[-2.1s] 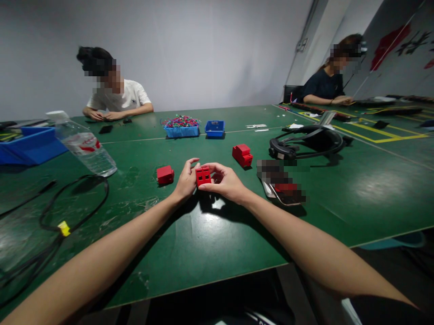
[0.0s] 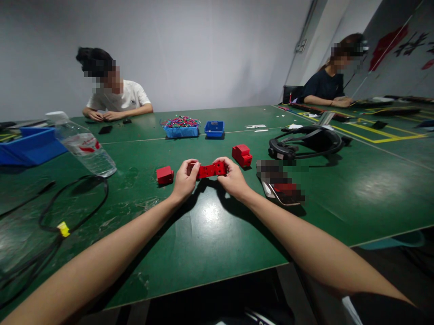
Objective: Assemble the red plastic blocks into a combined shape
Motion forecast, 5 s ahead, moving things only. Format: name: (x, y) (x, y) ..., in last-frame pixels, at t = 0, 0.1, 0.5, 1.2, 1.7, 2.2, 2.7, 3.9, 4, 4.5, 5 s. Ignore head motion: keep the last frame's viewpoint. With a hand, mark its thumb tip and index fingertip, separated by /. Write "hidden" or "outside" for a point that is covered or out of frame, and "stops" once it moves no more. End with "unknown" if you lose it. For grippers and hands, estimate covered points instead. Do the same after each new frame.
small red half block: (164, 172) (164, 172) (164, 172) (164, 172) (177, 173) (191, 175) (196, 171) (211, 169) (212, 169) (219, 171) (218, 171)
small red half block: (165, 180) (165, 180) (165, 180) (165, 180) (177, 179) (186, 178) (194, 177) (198, 181) (198, 181) hidden hidden
left hand: (200, 163)/(198, 162) (201, 162)/(203, 166) (217, 181)/(208, 175) (215, 180)/(205, 186) (193, 171)/(185, 164) (199, 178)/(201, 167) (204, 176)/(192, 168) (206, 182)/(205, 162) (209, 189)/(204, 157) (211, 193)/(207, 163) (211, 192)/(207, 163)
right hand: (220, 178)/(214, 165) (221, 178)/(214, 164) (219, 170)/(219, 158) (212, 173)/(211, 163) (215, 169)/(215, 160) (214, 171)/(215, 160) (216, 168)/(217, 159) (212, 167)/(215, 160) (212, 167)/(216, 161) (218, 166)/(222, 161) (218, 175)/(216, 163)

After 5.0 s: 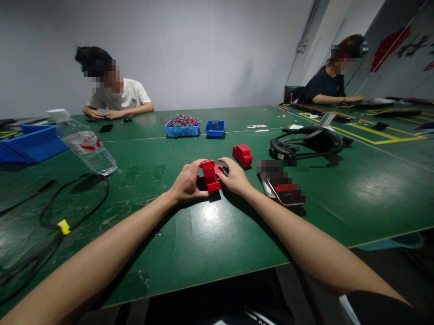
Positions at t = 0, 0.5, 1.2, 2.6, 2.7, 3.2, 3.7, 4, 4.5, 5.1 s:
small red half block: (219, 171) (219, 173) (228, 155) (227, 159) (225, 160) (226, 162) stops
right hand: (219, 174)/(216, 162) (217, 180)/(218, 171) (221, 160)/(231, 153) (222, 156)/(225, 156) (222, 156)/(225, 156) (230, 152)/(224, 157) (231, 149)/(226, 160) (234, 150)/(232, 160) (227, 150)/(225, 161) (232, 148)/(222, 163)

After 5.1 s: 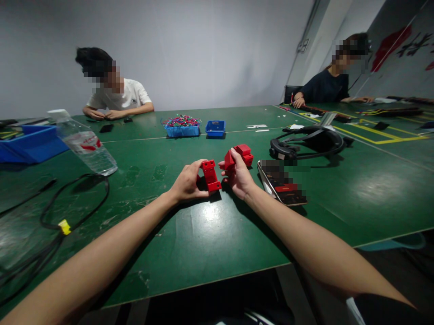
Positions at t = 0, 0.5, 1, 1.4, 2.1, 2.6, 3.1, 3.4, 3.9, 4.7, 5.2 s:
small red half block: (229, 162) (231, 162) (227, 168) (227, 167) (227, 161) (218, 166) (216, 167) (219, 165) (218, 168) stops
right hand: (232, 148)/(222, 163) (236, 152)/(222, 161) (229, 154)/(221, 157) (227, 155)/(225, 159) (237, 146)/(223, 160) (222, 156)/(220, 164) (212, 170)/(216, 167) (215, 167)/(220, 167) (215, 168)/(222, 170) (213, 174)/(224, 177) (210, 172)/(218, 179)

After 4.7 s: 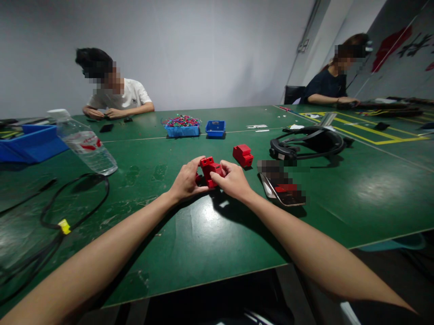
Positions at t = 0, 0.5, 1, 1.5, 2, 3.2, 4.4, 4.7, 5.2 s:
right hand: (213, 174)/(224, 177) (210, 172)/(218, 179) (209, 172)/(215, 181) (206, 172)/(217, 181) (206, 171)/(220, 177) (207, 170)/(211, 164) (208, 168)/(207, 166) (214, 162)/(207, 174) (216, 177)/(210, 170)

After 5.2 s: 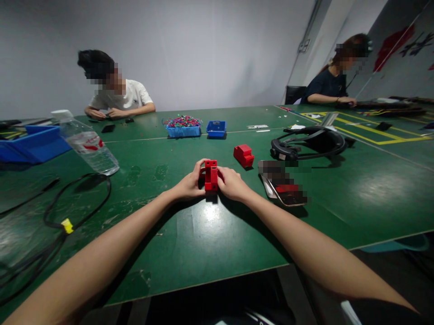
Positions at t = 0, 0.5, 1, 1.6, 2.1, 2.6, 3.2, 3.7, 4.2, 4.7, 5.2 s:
small red half block: hidden (220, 175) (226, 160) (223, 163) (225, 165) (227, 167) (227, 164) (230, 166) (231, 168) (229, 165) (221, 162)
right hand: (217, 177)/(211, 170) (219, 181)/(220, 165) (224, 164)/(230, 146) (225, 158)/(227, 156) (232, 156)/(225, 160) (232, 157)/(228, 163) (221, 163)/(227, 159) (233, 154)/(231, 162) (237, 154)/(229, 161) (239, 154)/(228, 159) (222, 155)/(229, 156)

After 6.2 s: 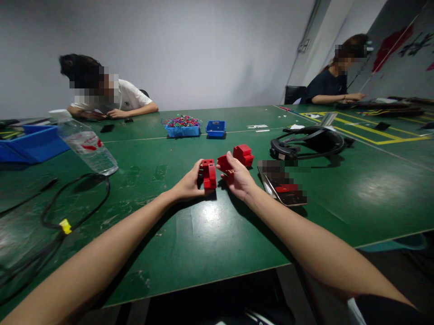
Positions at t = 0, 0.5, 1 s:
small red half block: (224, 162) (220, 160) (211, 176)
right hand: (226, 151)/(224, 158) (214, 164)/(222, 151) (201, 184)/(201, 162)

